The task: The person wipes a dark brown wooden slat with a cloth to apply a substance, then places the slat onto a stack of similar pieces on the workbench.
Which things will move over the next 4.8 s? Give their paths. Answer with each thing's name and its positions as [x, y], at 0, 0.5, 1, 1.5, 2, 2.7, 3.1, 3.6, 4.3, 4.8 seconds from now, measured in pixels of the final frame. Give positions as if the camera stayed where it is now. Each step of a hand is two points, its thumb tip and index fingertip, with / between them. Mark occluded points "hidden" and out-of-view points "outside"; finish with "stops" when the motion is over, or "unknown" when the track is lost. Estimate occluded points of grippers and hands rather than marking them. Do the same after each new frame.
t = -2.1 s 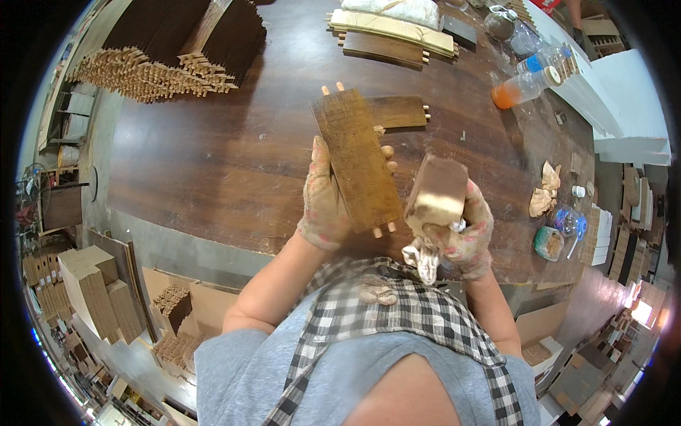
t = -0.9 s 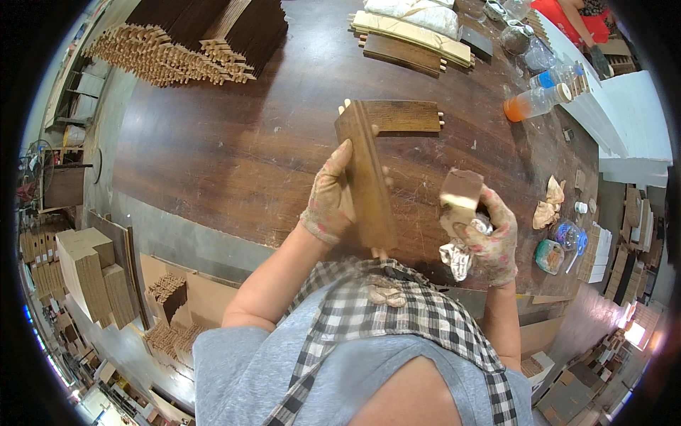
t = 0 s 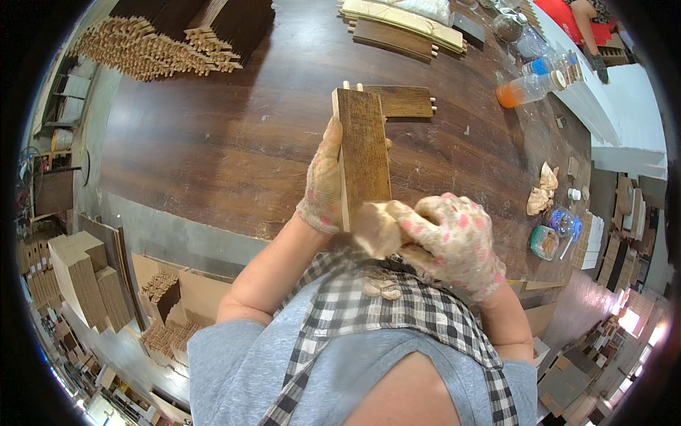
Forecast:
dark brown wooden slat with dowels: [363, 158] [371, 166] [384, 187] [375, 179] [396, 183] [333, 141] [308, 78] outside [282, 39] [273, 60]
brown sanding sponge with white cloth: [384, 231] [414, 209] [446, 148] [445, 141] [480, 67] [464, 154] [448, 155] [451, 155] [440, 155] [444, 161]
left hand: [324, 118]/[374, 115] [336, 125]/[386, 131] [363, 154]/[394, 145] [343, 148]/[387, 156] [378, 143]/[419, 150] [318, 108]/[337, 102] [314, 55]/[311, 39] [240, 11]/outside [282, 69]/[274, 40] [259, 61]/[274, 59]
right hand: [407, 248]/[403, 209] [424, 227]/[429, 184] [447, 170]/[459, 122] [425, 168]/[448, 118] [458, 72]/[488, 57] [448, 169]/[481, 137] [437, 168]/[459, 140] [441, 163]/[460, 139] [432, 165]/[448, 140] [434, 168]/[449, 147]

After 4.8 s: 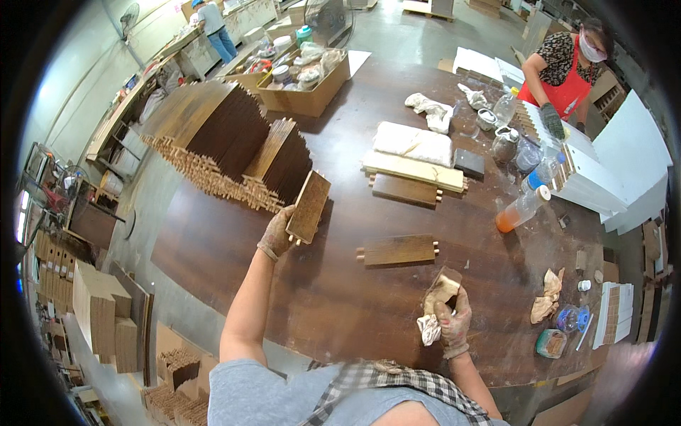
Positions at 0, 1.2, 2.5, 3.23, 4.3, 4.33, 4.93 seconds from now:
dark brown wooden slat with dowels: [309, 207] [265, 143] stops
dark brown wooden slat with dowels: [399, 250] [399, 250] [370, 271] [382, 308] [391, 277] [387, 273] [374, 299]
brown sanding sponge with white cloth: [442, 294] [437, 298] [434, 316] [460, 267] [359, 355] [370, 350] [457, 312]
left hand: [298, 206]/[309, 205] [311, 194]/[316, 168] [352, 260]/[383, 264] [357, 285]/[396, 296] [368, 254]/[405, 267] [363, 249]/[403, 262] [355, 270]/[384, 269]
right hand: [432, 302]/[447, 281] [431, 305]/[439, 286] [436, 333]/[443, 297] [446, 274]/[472, 239] [361, 351]/[368, 323] [372, 351]/[381, 324] [443, 324]/[467, 293]

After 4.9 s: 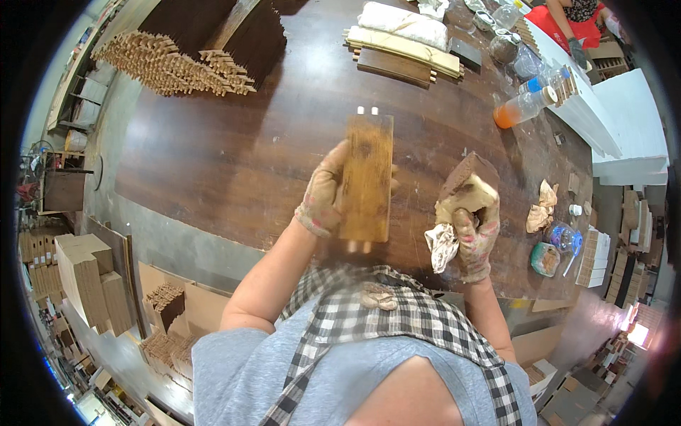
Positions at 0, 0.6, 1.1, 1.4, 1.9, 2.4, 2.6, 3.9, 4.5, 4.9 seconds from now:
dark brown wooden slat with dowels: [367, 178] [359, 174] [354, 169] [356, 171] [378, 202] [374, 191] [391, 180] [336, 148] [282, 31] [235, 18]
brown sanding sponge with white cloth: [464, 199] [409, 228] [392, 230] [439, 202] [407, 168] [447, 154] [378, 174] [442, 168] [434, 181] [433, 191]
left hand: [344, 141]/[378, 142] [329, 141]/[377, 146] [322, 138]/[365, 138] [320, 142]/[372, 141] [364, 179]/[382, 154] [343, 160]/[391, 166] [363, 164]/[388, 166] [325, 126]/[331, 118] [290, 59]/[277, 27] [241, 31]/[245, 7]
right hand: [449, 211]/[473, 180] [410, 251]/[417, 210] [409, 250]/[407, 210] [434, 222]/[449, 183] [417, 186]/[428, 147] [430, 173]/[450, 140] [370, 191]/[392, 150] [440, 180]/[446, 153] [420, 194]/[441, 167] [423, 202]/[440, 179]

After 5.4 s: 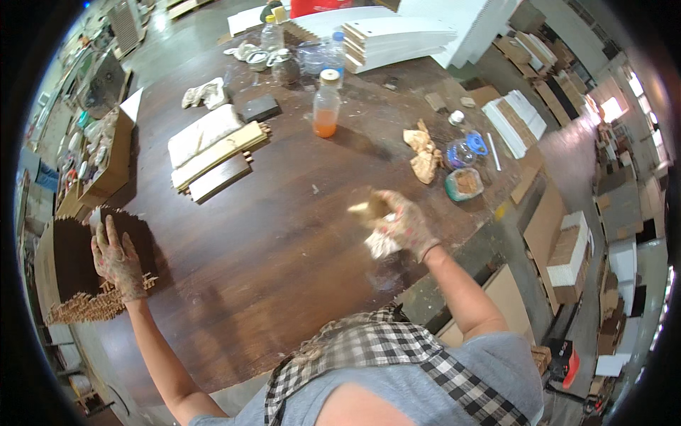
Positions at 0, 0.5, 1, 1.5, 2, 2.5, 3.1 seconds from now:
brown sanding sponge with white cloth: [372, 215] [467, 183] [469, 181] [440, 205] hidden hidden hidden
left hand: [121, 235]/[109, 216] [256, 266]/[256, 246] [308, 283]/[306, 262] [356, 327]/[346, 316] [332, 401]/[320, 395] outside outside
right hand: [369, 224]/[377, 194] [477, 186]/[469, 168] [470, 181]/[467, 159] [421, 198]/[413, 187] [328, 376]/[314, 374] outside outside

